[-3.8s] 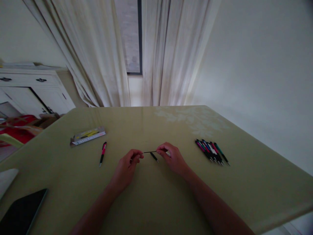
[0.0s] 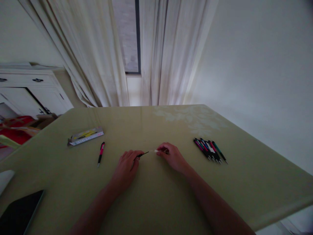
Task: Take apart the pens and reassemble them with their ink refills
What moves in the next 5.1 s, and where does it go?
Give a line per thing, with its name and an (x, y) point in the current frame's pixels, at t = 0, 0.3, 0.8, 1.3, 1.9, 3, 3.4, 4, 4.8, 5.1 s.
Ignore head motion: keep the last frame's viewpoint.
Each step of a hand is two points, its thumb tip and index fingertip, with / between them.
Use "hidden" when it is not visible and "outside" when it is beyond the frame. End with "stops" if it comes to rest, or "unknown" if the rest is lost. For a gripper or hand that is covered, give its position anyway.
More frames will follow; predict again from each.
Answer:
white pen barrel: (160, 151) (158, 152) (155, 159) (155, 160) (155, 159) (157, 157) (157, 157) (157, 156) (161, 154) (160, 154)
black grip section of the white pen: (140, 155) (140, 157) (142, 162) (141, 162) (141, 163) (145, 157) stops
left hand: (138, 158)/(144, 154) (138, 158)/(145, 155) (144, 162)/(148, 160) (145, 162)/(148, 160) (146, 163)/(148, 160) (142, 157)/(143, 155) stops
right hand: (157, 151)/(158, 151) (154, 153)/(155, 153) (149, 161)/(150, 160) (148, 161)/(150, 161) (148, 162)/(149, 161) (149, 158)/(151, 157) (149, 157)/(151, 157) (150, 157)/(151, 157) (153, 153)/(155, 154) (152, 153)/(155, 154)

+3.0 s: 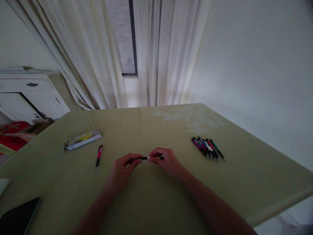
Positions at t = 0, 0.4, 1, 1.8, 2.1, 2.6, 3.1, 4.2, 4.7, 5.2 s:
white pen barrel: (155, 158) (155, 157) (156, 157) (158, 154) (158, 155) (159, 154) (161, 153) (185, 142) (188, 143) (193, 143)
black grip section of the white pen: (143, 158) (142, 157) (143, 159) (144, 157) (144, 157) (145, 159) (148, 162) (192, 157) (196, 155) (201, 153)
pink pen barrel: (100, 152) (100, 152) (100, 152) (100, 152) (100, 152) (100, 152) (100, 152) (100, 148) (118, 146) (153, 157)
black grip section of the pink pen: (97, 163) (97, 163) (97, 163) (97, 163) (97, 163) (97, 163) (97, 163) hidden (109, 156) (139, 160)
left hand: (141, 159)/(141, 157) (140, 158)/(141, 156) (140, 157)/(141, 158) (140, 158)/(142, 159) (140, 159)/(142, 157) (143, 161)/(144, 159) (147, 164)/(148, 162) (106, 155)/(102, 152) (115, 153)/(116, 150) (141, 161)/(143, 159)
right hand: (148, 159)/(149, 158) (148, 158)/(150, 158) (148, 159)/(150, 158) (151, 154)/(154, 155) (151, 154)/(153, 155) (152, 152)/(157, 150) (154, 151)/(156, 148) (182, 141)/(186, 144) (181, 138)/(183, 139) (151, 159)/(152, 161)

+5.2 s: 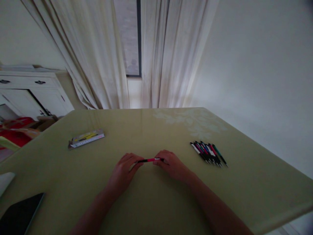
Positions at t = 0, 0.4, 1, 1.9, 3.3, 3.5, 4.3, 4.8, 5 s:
pink pen barrel: (155, 159) (157, 164) (157, 164) (157, 163) (156, 162) (158, 160) (164, 150) stops
black grip section of the pink pen: (141, 161) (142, 165) (145, 165) (145, 164) (141, 164) (140, 161) (141, 161) (131, 157) (131, 158)
thin ink refill of the pink pen: hidden hidden hidden hidden (146, 163) (146, 160) (148, 161) (154, 152) (154, 154)
left hand: (142, 162)/(144, 161) (145, 166)/(147, 163) (144, 166)/(145, 166) (145, 164)/(144, 166) (142, 162)/(144, 165) (140, 161)/(146, 161) (141, 161)/(147, 161) (134, 157)/(136, 157) (136, 157)/(137, 159)
right hand: (152, 161)/(153, 163) (151, 165)/(152, 171) (151, 166)/(153, 171) (151, 166)/(151, 167) (152, 165)/(151, 163) (154, 163)/(152, 161) (152, 161)/(152, 161) (161, 153)/(160, 154) (160, 157)/(160, 158)

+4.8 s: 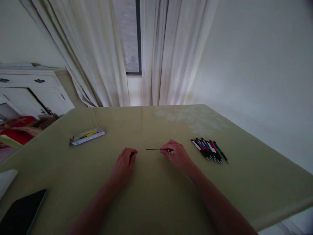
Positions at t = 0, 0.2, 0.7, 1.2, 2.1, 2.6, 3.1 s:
black grip section of the pink pen: (132, 155) (132, 155) (135, 160) (132, 158) (144, 165) (134, 160) (144, 161)
thin ink refill of the pink pen: (155, 149) (155, 152) (153, 154) (147, 166) (148, 171) (137, 158) (138, 150)
left hand: (135, 154)/(137, 154) (137, 154)/(138, 156) (141, 159)/(142, 160) (139, 155)/(141, 156) (151, 169)/(150, 165) (141, 156)/(139, 156) (141, 163)/(146, 155)
right hand: (162, 151)/(161, 152) (161, 154)/(161, 156) (157, 160)/(159, 161) (155, 158)/(150, 159) (156, 158)/(156, 159) (154, 156)/(155, 157) (148, 162)/(148, 163)

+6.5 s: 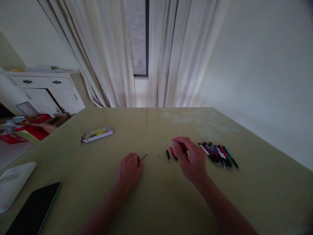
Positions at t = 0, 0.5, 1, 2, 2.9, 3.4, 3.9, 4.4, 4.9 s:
black grip section of the pink pen: (168, 155) (168, 155) (168, 155) (168, 155) (168, 155) (161, 155) (154, 156) (146, 155) (151, 164)
thin ink refill of the pink pen: (144, 157) (152, 159) (165, 147) (156, 159) (156, 161) (164, 152) (161, 153) (159, 156) (156, 163)
small pen spring: (159, 157) hidden hidden (152, 159) (152, 159) hidden hidden hidden hidden
left hand: (139, 161)/(139, 163) (149, 159)/(150, 162) (149, 168)/(161, 160) (149, 159)/(150, 159) (153, 163)/(149, 150) (153, 167)/(159, 160) (158, 173)/(163, 160) (147, 158)/(151, 153) (152, 164)/(157, 162)

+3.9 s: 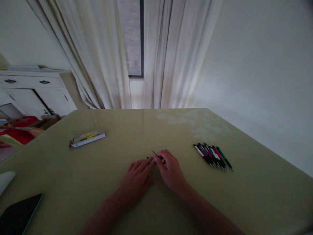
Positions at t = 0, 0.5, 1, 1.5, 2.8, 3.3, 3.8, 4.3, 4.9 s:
pink pen barrel: (167, 152) (167, 152) (167, 152) (164, 157) (156, 162) (157, 163) stops
black grip section of the pink pen: (148, 159) (140, 159) (145, 168) (142, 168) (142, 166) (141, 167) (142, 167) (143, 169) (145, 164)
thin ink refill of the pink pen: (156, 155) (154, 159) (150, 166) (149, 163) hidden hidden hidden hidden hidden
left hand: (152, 176)/(157, 163) (141, 161)/(146, 156) (146, 168)/(152, 165) (146, 167)/(150, 164) (145, 165)/(149, 162) (146, 166)/(149, 164) (147, 167)/(149, 167) (149, 168)/(150, 166) (144, 162)/(145, 162)
right hand: (156, 156)/(156, 161) (153, 159)/(154, 162) (149, 167)/(150, 160) (154, 158)/(154, 154) (156, 162)/(152, 162) (152, 165)/(151, 165) (152, 167)/(149, 167) (151, 167)/(150, 171) (151, 164)/(153, 169)

